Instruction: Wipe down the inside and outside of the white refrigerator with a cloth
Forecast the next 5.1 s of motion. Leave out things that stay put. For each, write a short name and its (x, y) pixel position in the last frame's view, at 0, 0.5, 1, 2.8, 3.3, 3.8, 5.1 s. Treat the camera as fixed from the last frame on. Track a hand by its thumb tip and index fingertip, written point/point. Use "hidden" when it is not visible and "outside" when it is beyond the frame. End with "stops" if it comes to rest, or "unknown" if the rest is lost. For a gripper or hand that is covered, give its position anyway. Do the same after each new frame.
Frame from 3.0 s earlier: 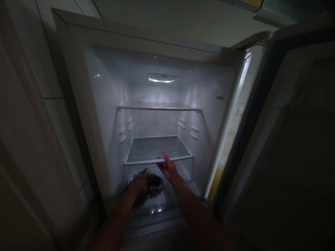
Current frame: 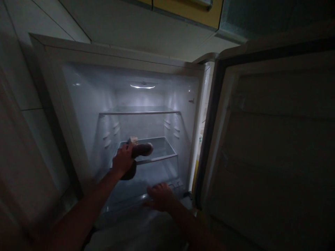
dark brown cloth: (134, 154) (166, 155) (127, 155) (179, 153) (194, 126) (163, 157) (81, 115)
left hand: (133, 158)/(134, 149) (169, 156)/(168, 154) (131, 150)/(128, 148) (180, 132)/(179, 137) (200, 134)/(196, 124) (163, 157)/(167, 157) (122, 224)/(129, 206)

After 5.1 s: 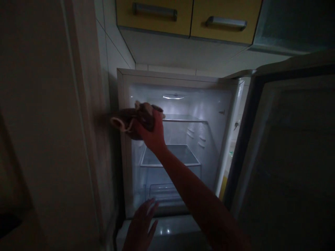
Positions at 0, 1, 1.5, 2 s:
dark brown cloth: (137, 120) (129, 86) (202, 79) (142, 81)
left hand: (148, 219)/(155, 203) (149, 212)/(156, 205) (148, 213)/(156, 206) (145, 215)/(156, 206)
right hand: (133, 125)/(141, 114) (114, 92)/(109, 82) (195, 79)/(203, 73) (118, 86)/(123, 71)

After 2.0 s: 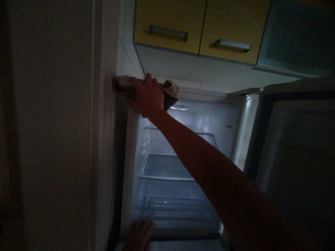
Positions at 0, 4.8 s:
dark brown cloth: (152, 91) (182, 232)
left hand: (141, 237)/(154, 225) (173, 190)/(179, 183)
right hand: (129, 95)/(135, 82) (163, 225)/(164, 210)

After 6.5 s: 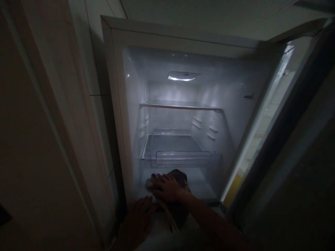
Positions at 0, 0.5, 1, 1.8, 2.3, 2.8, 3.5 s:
dark brown cloth: (173, 195) (178, 189) (173, 185) (152, 186) (198, 193) (192, 195) (183, 198)
left hand: (144, 217)/(156, 205) (143, 218)/(158, 205) (143, 217)/(157, 205) (143, 218)/(156, 206) (145, 222)/(151, 215) stops
right hand: (155, 195)/(155, 180) (163, 172)/(166, 169) (166, 180)/(168, 169) (148, 182)/(151, 174) (193, 193)/(194, 183) unknown

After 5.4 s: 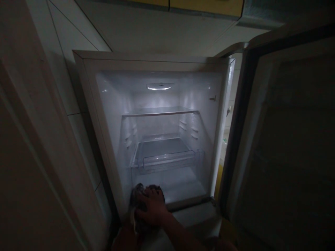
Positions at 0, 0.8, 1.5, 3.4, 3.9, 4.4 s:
dark brown cloth: (144, 205) (171, 204) (148, 203) (156, 187) (138, 211) (118, 199)
right hand: (136, 214)/(138, 197) (169, 200)/(169, 186) (143, 206)/(142, 190) (151, 171)/(152, 172) (134, 216)/(132, 194) (119, 186)/(122, 164)

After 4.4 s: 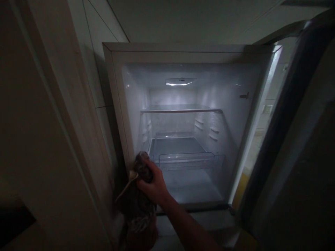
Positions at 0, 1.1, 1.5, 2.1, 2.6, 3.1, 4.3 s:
dark brown cloth: (136, 193) (194, 191) (159, 200) (160, 197) (161, 194) (197, 191) (190, 215)
left hand: (151, 228)/(156, 219) (151, 224)/(155, 218) (150, 225)/(152, 225) (150, 229)/(156, 219) stops
right hand: (137, 180)/(139, 159) (197, 177)/(197, 172) (149, 196)/(150, 184) unknown

